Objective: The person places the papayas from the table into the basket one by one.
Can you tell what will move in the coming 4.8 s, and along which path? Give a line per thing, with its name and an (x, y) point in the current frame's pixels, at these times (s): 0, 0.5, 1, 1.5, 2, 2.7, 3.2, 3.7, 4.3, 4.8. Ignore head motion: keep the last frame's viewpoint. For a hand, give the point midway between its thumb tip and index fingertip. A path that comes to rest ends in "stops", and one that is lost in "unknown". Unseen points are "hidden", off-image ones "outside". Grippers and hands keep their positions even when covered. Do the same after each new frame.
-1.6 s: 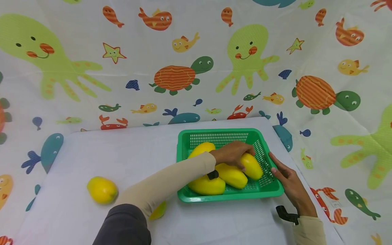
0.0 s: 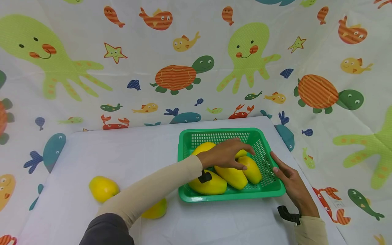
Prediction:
large yellow papaya: (154, 208) (154, 208) (154, 208) (154, 208) (154, 208) (154, 208) (140, 210) (145, 194) (166, 180) (177, 175)
left hand: (248, 162) (233, 160) (210, 165) (184, 172) (164, 184) (150, 203) (149, 204) (154, 188) (174, 176) (185, 171)

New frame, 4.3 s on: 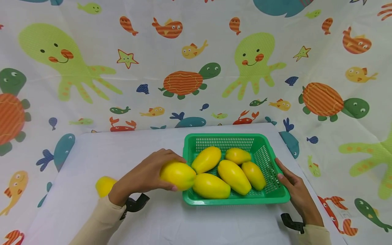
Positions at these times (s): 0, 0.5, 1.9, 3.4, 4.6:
large yellow papaya: (177, 176) (188, 172) (215, 172) (219, 168) (218, 166)
left hand: (179, 177) (190, 173) (215, 174) (215, 170) (169, 164)

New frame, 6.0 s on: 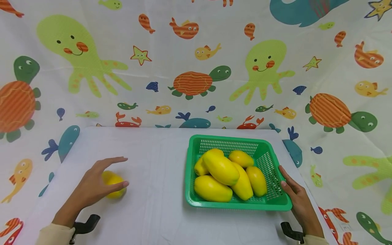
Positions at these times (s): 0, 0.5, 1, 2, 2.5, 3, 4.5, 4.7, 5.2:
small yellow papaya: (113, 184) (112, 184) (117, 186) (143, 170) (163, 164) (178, 161) (232, 166) (239, 166) (251, 165)
left hand: (123, 172) (120, 180) (121, 185) (147, 171) (166, 168) (181, 165) (236, 170) (243, 171) (255, 170)

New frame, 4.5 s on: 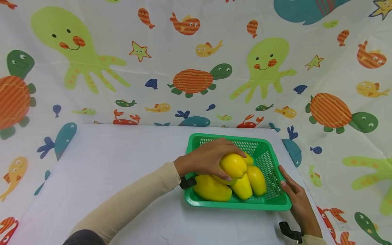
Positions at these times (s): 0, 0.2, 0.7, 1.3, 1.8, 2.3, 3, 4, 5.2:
small yellow papaya: (233, 166) (240, 167) (253, 166) (260, 164) (259, 164) (255, 163) (248, 164) (249, 160) (250, 161)
left hand: (236, 170) (243, 171) (256, 170) (261, 168) (260, 168) (256, 168) (248, 169) (246, 161) (231, 157)

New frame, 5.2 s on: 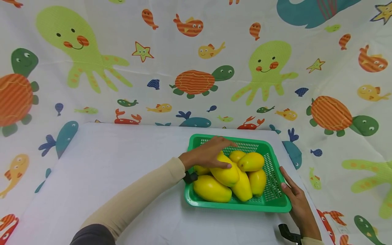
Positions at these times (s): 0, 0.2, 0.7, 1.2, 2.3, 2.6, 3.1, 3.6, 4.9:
small yellow papaya: (257, 182) (257, 182) (257, 182) (257, 182) (248, 182) (243, 181) (236, 180) (230, 180) (212, 179)
large yellow papaya: (224, 170) (224, 170) (224, 170) (224, 170) (209, 169) (203, 169) (196, 170) (190, 170) (167, 168)
small yellow papaya: (251, 162) (251, 162) (251, 162) (251, 162) (243, 161) (238, 161) (231, 160) (225, 160) (205, 159)
green plastic basket: (236, 174) (236, 174) (236, 174) (236, 174) (227, 173) (222, 173) (215, 174) (207, 173) (186, 172)
left hand: (232, 158) (228, 158) (212, 156) (197, 158) (179, 161) (174, 162) (165, 163) (157, 165) (134, 165)
right hand: (278, 175) (278, 175) (279, 175) (279, 175) (271, 167) (266, 166) (258, 166) (250, 166) (231, 165)

